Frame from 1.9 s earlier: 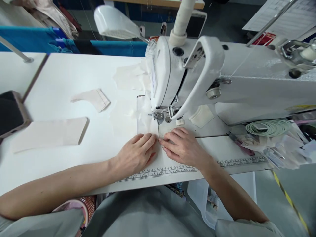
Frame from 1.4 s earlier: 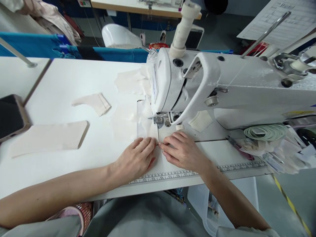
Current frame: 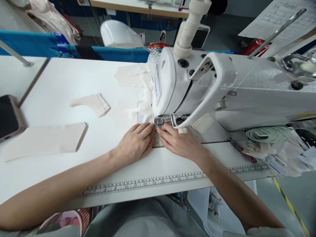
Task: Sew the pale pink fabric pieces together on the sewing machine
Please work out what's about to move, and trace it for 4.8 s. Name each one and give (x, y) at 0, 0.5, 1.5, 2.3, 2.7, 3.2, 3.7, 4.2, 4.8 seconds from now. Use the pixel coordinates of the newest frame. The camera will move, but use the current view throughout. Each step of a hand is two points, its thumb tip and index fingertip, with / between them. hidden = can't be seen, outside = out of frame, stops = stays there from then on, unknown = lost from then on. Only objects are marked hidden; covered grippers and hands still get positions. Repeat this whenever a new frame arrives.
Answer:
pale pink layered fabric panel: (135, 110) (135, 105) (134, 99) stops
small curved pink fabric piece: (94, 103) (94, 103) (90, 109) (75, 120) (151, 157) (147, 147) (145, 146) (145, 149) (146, 152)
long pale pink fabric piece: (47, 140) (47, 140) (47, 140) (47, 140) (47, 140) (47, 140) (63, 135) (89, 155) (116, 162)
left hand: (153, 139)/(156, 130) (151, 133)/(155, 125) (100, 118)/(100, 113) (75, 119)/(73, 118) (149, 138)/(150, 139) (113, 150)/(119, 147) (64, 148)/(67, 150) (99, 170)/(106, 165) (126, 155)/(125, 157)
right hand: (162, 135)/(158, 129) (170, 124)/(169, 127) unknown

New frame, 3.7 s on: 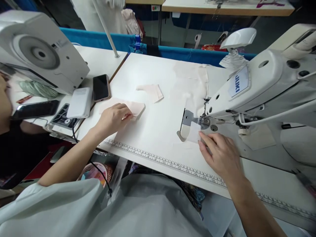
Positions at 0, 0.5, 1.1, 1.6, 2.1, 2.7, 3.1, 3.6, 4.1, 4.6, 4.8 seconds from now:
small curved pink fabric piece: (194, 135) (193, 137) (205, 137) (208, 139) hidden hidden hidden hidden (198, 135) stops
long pale pink fabric piece: (123, 108) (138, 128) (155, 141) (175, 138) (176, 136) (177, 136) (176, 136) (176, 137) (175, 135) (177, 132) (177, 133)
left hand: (132, 115)/(130, 118) (153, 139)/(156, 138) (175, 136)/(170, 138) (198, 127)/(195, 129) (195, 124)/(193, 125) (194, 124)/(192, 125) (195, 124)/(192, 125) (196, 125)/(191, 124) (172, 131)/(171, 127) (176, 140)/(176, 143) (177, 141)/(175, 144)
right hand: (200, 142)/(199, 134) (205, 143)/(198, 134) (200, 154)/(190, 147) (206, 149)/(196, 143) (204, 145)/(195, 144) (204, 145)/(197, 146) (206, 138)/(201, 128) (200, 137)/(197, 129) (206, 138)/(197, 128) stops

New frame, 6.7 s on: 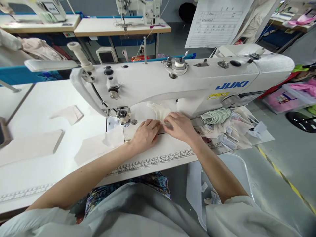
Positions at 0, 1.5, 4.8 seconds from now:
left hand: (156, 133)/(161, 127) (163, 131)/(165, 126) unknown
right hand: (165, 124)/(166, 124) (192, 110)/(185, 106) unknown

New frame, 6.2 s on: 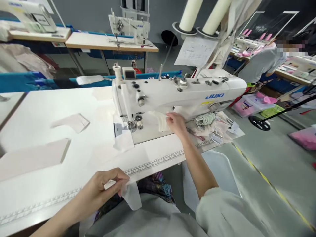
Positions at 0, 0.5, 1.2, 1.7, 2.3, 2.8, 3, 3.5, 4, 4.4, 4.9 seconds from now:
long pale pink fabric piece: (110, 149) (110, 149) (110, 149) (110, 149) (110, 151) (112, 151) (111, 150) (111, 146) (112, 144) stops
sheer cream fabric piece: (131, 195) (111, 183) (124, 141) (125, 140) (126, 140) (126, 140) (128, 139) (129, 137) stops
left hand: (126, 179)/(128, 188) (109, 159)/(112, 165) (124, 130)/(124, 133) (124, 130)/(125, 131) (125, 130)/(126, 132) (124, 132)/(126, 130) (128, 144)/(130, 136) (130, 142)/(130, 133) stops
right hand: (169, 118)/(165, 115) (141, 150)/(137, 150) (130, 146)/(127, 147) (131, 145)/(128, 148) (135, 139)/(132, 135) (132, 141)/(131, 137) (132, 142)/(131, 137) (133, 139)/(131, 133) (132, 138)/(131, 133) (132, 137)/(131, 133) (136, 129)/(139, 129)

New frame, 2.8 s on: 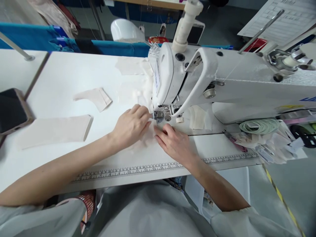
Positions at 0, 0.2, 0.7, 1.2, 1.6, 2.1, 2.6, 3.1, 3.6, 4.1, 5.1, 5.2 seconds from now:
long pale pink fabric piece: (132, 139) (132, 138) (132, 133) (133, 131) (132, 131) (133, 129) stops
sheer cream fabric piece: (151, 131) (152, 130) (153, 127) stops
left hand: (150, 122)/(151, 119) (152, 137)/(155, 128) (154, 135)/(154, 123) (154, 133)/(155, 123) (154, 134)/(155, 123) (152, 132)/(154, 122) (152, 133)/(155, 122) (152, 141)/(152, 138) (152, 135)/(150, 137) (152, 136)/(153, 136) (153, 137)/(156, 136) (153, 137)/(155, 136)
right hand: (158, 135)/(155, 127) (158, 135)/(155, 128) (158, 132)/(155, 123) (158, 130)/(155, 122) (158, 129)/(156, 122) (164, 121)/(164, 119) (168, 114)/(171, 119) (162, 136)/(161, 135) (164, 133)/(163, 134) (165, 141)/(161, 139) (164, 144)/(158, 139) (164, 144)/(158, 139)

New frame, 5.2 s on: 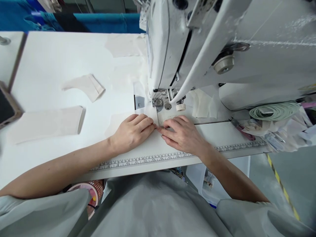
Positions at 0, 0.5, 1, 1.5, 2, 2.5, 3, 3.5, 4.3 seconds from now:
long pale pink fabric piece: (131, 119) (131, 119) (131, 120) (131, 119) (130, 119) (130, 112) (130, 104) (127, 99) (126, 85)
sheer cream fabric piece: (151, 115) (151, 114) (151, 115) (151, 114) (150, 113) (147, 107) (144, 96) (142, 92) (141, 85)
left hand: (151, 128)/(154, 127) (151, 128)/(154, 128) (151, 129)/(154, 128) (153, 132)/(154, 130) (154, 137)/(155, 129) (152, 129)/(153, 121) (149, 121)/(153, 114) (148, 115)/(153, 107) (145, 97)/(148, 90)
right hand: (164, 135)/(158, 130) (164, 134)/(157, 130) (167, 132)/(162, 130) (164, 133)/(159, 129) (163, 131)/(157, 127) (162, 124)/(157, 118) (160, 117)/(155, 109) (169, 105)/(167, 107) (166, 112)/(163, 111)

